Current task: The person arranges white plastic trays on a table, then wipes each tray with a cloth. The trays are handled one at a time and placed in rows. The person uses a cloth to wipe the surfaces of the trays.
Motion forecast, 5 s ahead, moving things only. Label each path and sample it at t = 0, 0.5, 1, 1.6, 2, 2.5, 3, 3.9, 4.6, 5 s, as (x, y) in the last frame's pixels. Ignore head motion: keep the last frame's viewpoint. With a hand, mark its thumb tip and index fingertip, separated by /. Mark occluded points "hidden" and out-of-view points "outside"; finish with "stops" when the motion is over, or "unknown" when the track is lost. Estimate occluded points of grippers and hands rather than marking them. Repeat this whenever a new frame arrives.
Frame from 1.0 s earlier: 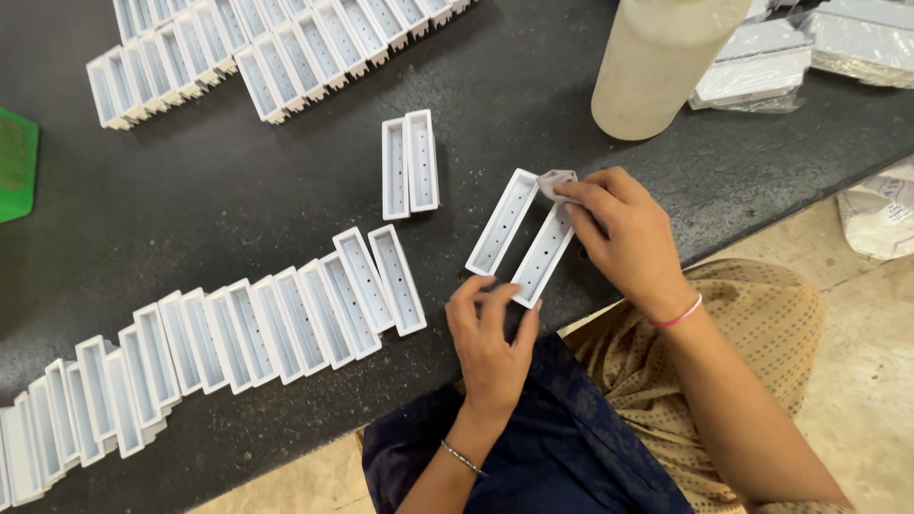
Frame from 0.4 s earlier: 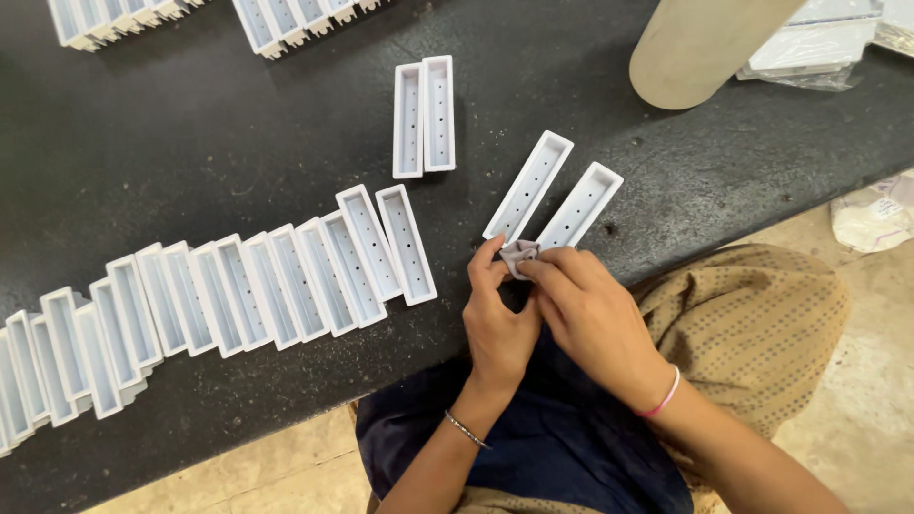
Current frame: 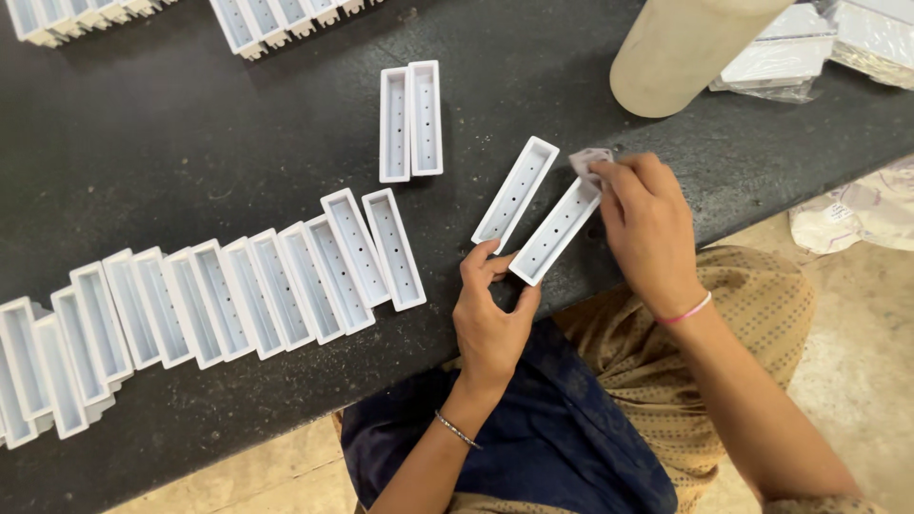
small grey wiping cloth: (590, 164) (518, 260) (534, 129) (479, 223) (473, 231) (517, 191) (476, 215) (617, 122) (610, 127) (601, 128)
white rectangular plastic tray: (557, 230) (549, 234) (532, 247) (532, 247) (532, 247) (532, 247) (532, 247) (581, 231) stops
left hand: (537, 277)/(493, 241) (538, 278)/(484, 227) (509, 247)/(449, 201) (509, 241)/(443, 187) (507, 241)/(438, 189) (507, 234)/(437, 181) (508, 237)/(438, 185) (530, 239)/(507, 203) (530, 227)/(514, 209) (522, 225)/(508, 210)
right hand: (604, 193)/(597, 171) (553, 268)/(533, 251) (555, 146)/(542, 128) (505, 239)/(486, 228) (507, 257)/(484, 243) (540, 218)/(514, 205) (511, 229)/(489, 212) (630, 129)/(624, 106) (615, 135)/(613, 111) (610, 137)/(607, 114)

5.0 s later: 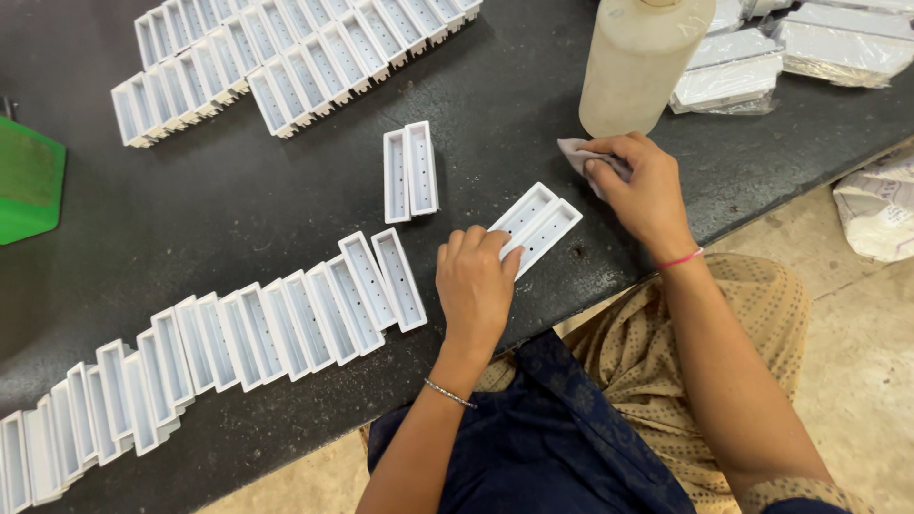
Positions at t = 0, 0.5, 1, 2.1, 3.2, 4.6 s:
small grey wiping cloth: (586, 158) (554, 172) (548, 167) (547, 170) (549, 169) (541, 169)
white rectangular plastic tray: (511, 223) (318, 160) (241, 171) (228, 173) (235, 126) (231, 124)
white rectangular plastic tray: (538, 240) (335, 161) (254, 165) (245, 167) (252, 116) (251, 113)
left hand: (520, 251)/(507, 239) (337, 174)/(324, 173) (267, 165)/(251, 166) (258, 208)/(258, 190) (274, 156)/(268, 138) (422, 157)/(389, 133)
right hand: (595, 166)/(590, 145) (559, 174)/(557, 157) (553, 173)/(552, 159) (552, 174)/(551, 161) (553, 174)/(550, 156) (548, 173)/(545, 156)

